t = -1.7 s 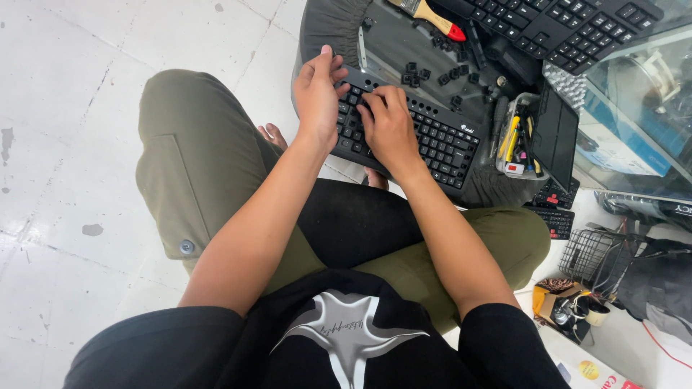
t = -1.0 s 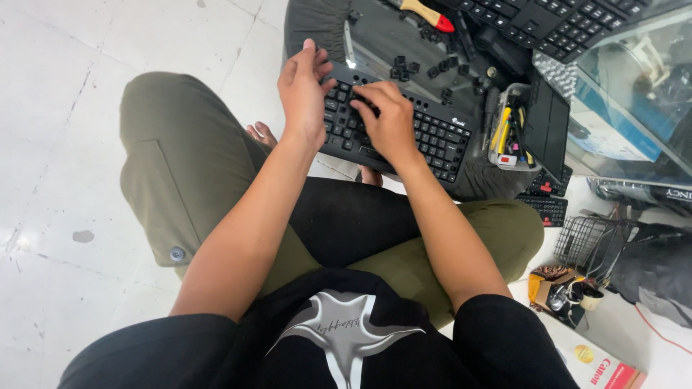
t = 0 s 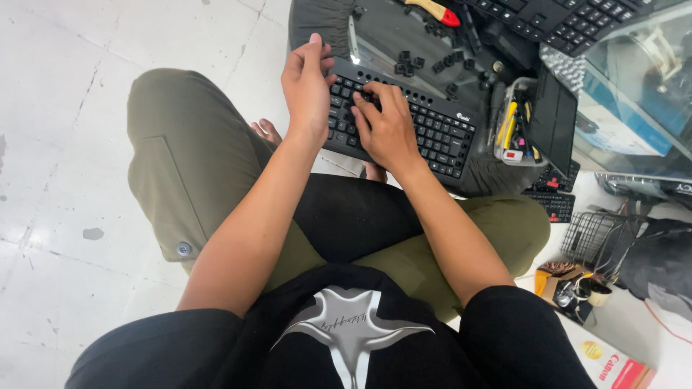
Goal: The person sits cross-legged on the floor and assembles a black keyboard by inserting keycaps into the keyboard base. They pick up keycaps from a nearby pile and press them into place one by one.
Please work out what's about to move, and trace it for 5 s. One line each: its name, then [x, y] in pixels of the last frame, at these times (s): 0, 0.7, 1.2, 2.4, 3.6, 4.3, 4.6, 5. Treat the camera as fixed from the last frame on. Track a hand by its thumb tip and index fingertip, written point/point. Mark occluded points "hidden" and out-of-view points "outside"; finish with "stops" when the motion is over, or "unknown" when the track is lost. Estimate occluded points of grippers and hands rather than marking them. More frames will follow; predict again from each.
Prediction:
black keycap: [361, 94] [404, 95] [406, 100] [440, 108] [424, 102] [403, 95] [399, 92] [429, 77]
left hand: [314, 41]/[326, 51] [401, 92]/[395, 95] [408, 92]/[405, 100] [439, 108]/[433, 104] [419, 97]/[416, 93] [403, 97]/[400, 85] [397, 99]/[398, 83] [372, 72]/[368, 57]
right hand: [355, 105]/[357, 95] [406, 110]/[414, 88] [412, 103]/[414, 90] [435, 112]/[441, 97] [424, 107]/[428, 93] [401, 106]/[404, 93] [398, 111]/[402, 94] [427, 85]/[431, 69]

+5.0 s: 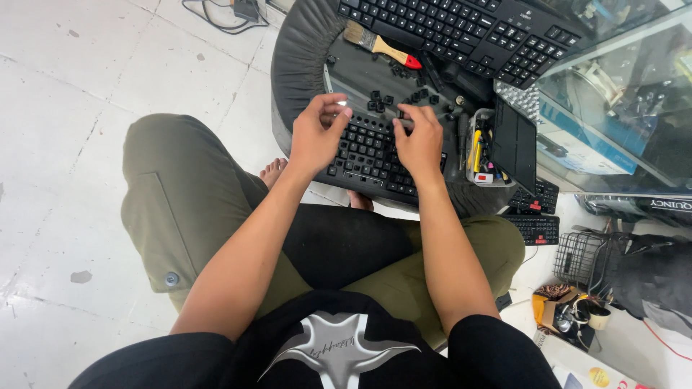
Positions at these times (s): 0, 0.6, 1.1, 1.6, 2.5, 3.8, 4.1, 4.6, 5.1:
black keycap: [331, 61] [328, 60] [366, 100] [390, 126] hidden hidden hidden hidden hidden
black keycap: hidden hidden hidden hidden hidden [393, 92] [377, 102] [368, 112] [427, 110]
black keycap: hidden hidden hidden hidden hidden [392, 109] [378, 117] [367, 126] [366, 109]
left hand: [346, 111]/[342, 98] [284, 86]/[288, 79] [347, 99]/[348, 92] [386, 130]/[382, 122] [352, 108]/[353, 102] [357, 109]/[357, 105] [369, 122]/[362, 110] [370, 128]/[363, 123] [367, 112]/[364, 103]
right hand: [398, 120]/[400, 106] [326, 62]/[326, 54] [363, 106]/[373, 89] [388, 136]/[393, 125] [377, 107]/[375, 95] [401, 99]/[394, 84] [385, 106]/[378, 93] [374, 113]/[368, 102] [430, 113]/[431, 100]

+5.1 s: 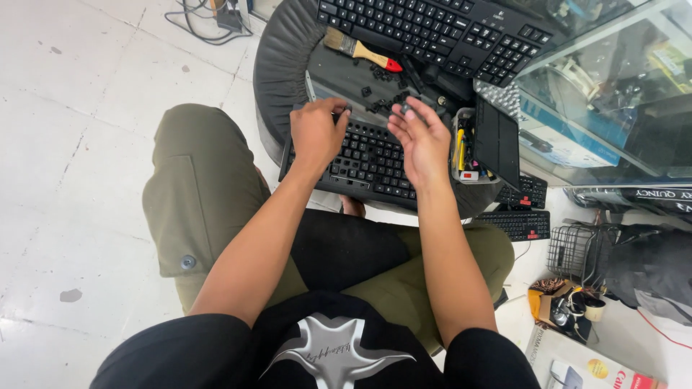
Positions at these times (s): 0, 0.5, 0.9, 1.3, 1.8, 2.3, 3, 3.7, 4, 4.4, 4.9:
black keycap: [405, 109] [407, 133] [379, 131] [348, 128] [350, 125] [348, 128] [345, 139] [326, 147] [324, 147] hidden hidden
left hand: [347, 113]/[344, 104] [375, 122]/[371, 113] [376, 135]/[378, 129] [345, 128]/[343, 123] [344, 125]/[348, 117] [346, 129]/[346, 120] [307, 120]/[283, 100] [323, 143]/[291, 105] stops
right hand: [408, 112]/[409, 99] [412, 140]/[413, 133] [386, 133]/[385, 124] [348, 139]/[352, 121] [358, 131]/[357, 116] [345, 137]/[349, 118] [343, 145]/[341, 131] [328, 154]/[326, 144] [329, 154]/[326, 144] [352, 133]/[353, 120] [328, 155]/[327, 145]

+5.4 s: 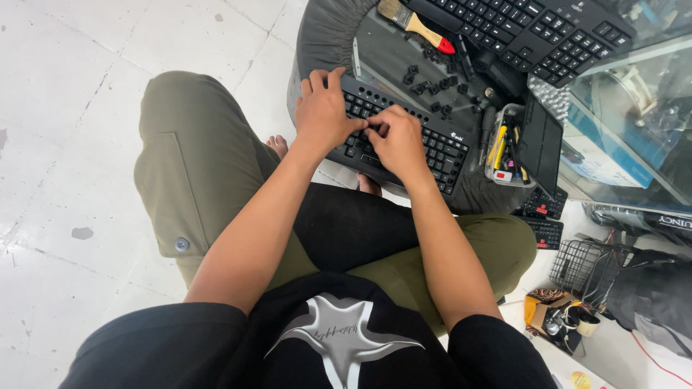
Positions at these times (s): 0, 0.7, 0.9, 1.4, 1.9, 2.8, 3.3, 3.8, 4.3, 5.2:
black keycap: hidden hidden hidden hidden hidden hidden hidden [451, 68] [444, 88] [416, 103]
left hand: [366, 122]/[339, 70] [363, 119]/[339, 69] [359, 121]/[339, 69] [359, 119]/[339, 70] [360, 120]/[338, 68] [362, 122]/[340, 68] [363, 106]/[337, 72] [365, 101]/[337, 71] [390, 100]/[384, 75] [367, 61]/[365, 47]
right hand: [368, 131]/[367, 124] [368, 124]/[364, 118] [371, 123]/[365, 118] [365, 132]/[366, 121] [364, 131]/[363, 123] [363, 128]/[365, 125] [451, 72]/[454, 61] [450, 69]/[452, 60] [452, 83]/[453, 81] [413, 112]/[421, 97]

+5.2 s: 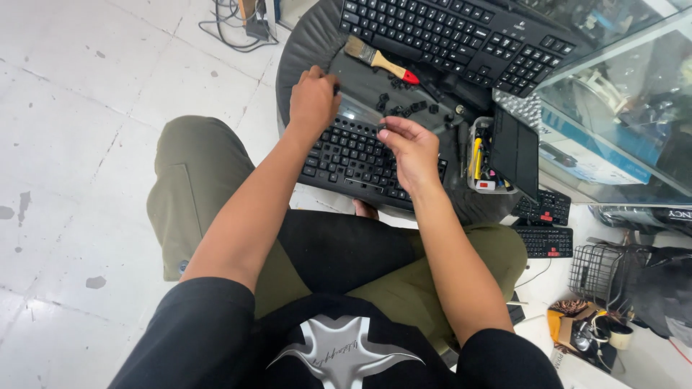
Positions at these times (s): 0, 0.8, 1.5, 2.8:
black keycap: [382, 126] [387, 125] [372, 120] [353, 128]
left hand: [337, 95]/[335, 84] [373, 115]/[366, 103] [374, 119]/[369, 107] [353, 124]/[353, 125]
right hand: [380, 135]/[386, 120] [381, 133]/[392, 117] [371, 132]/[379, 117] [352, 132]/[354, 128]

